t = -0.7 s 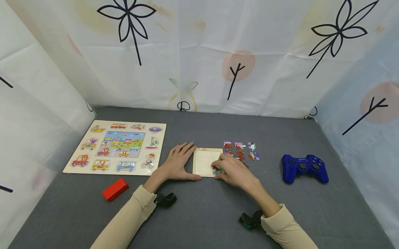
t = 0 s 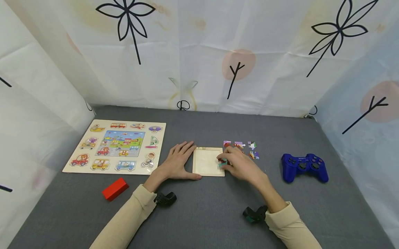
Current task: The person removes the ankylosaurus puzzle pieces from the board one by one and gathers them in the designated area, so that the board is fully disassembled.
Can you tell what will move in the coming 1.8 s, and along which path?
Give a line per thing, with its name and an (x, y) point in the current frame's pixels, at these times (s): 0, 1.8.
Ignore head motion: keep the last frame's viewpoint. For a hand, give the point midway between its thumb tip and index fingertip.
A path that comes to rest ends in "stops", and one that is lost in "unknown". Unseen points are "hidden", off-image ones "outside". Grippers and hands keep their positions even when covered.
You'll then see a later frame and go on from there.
small teal and red jigsaw piece: (223, 163) (257, 165)
right hand: (219, 166) (253, 168)

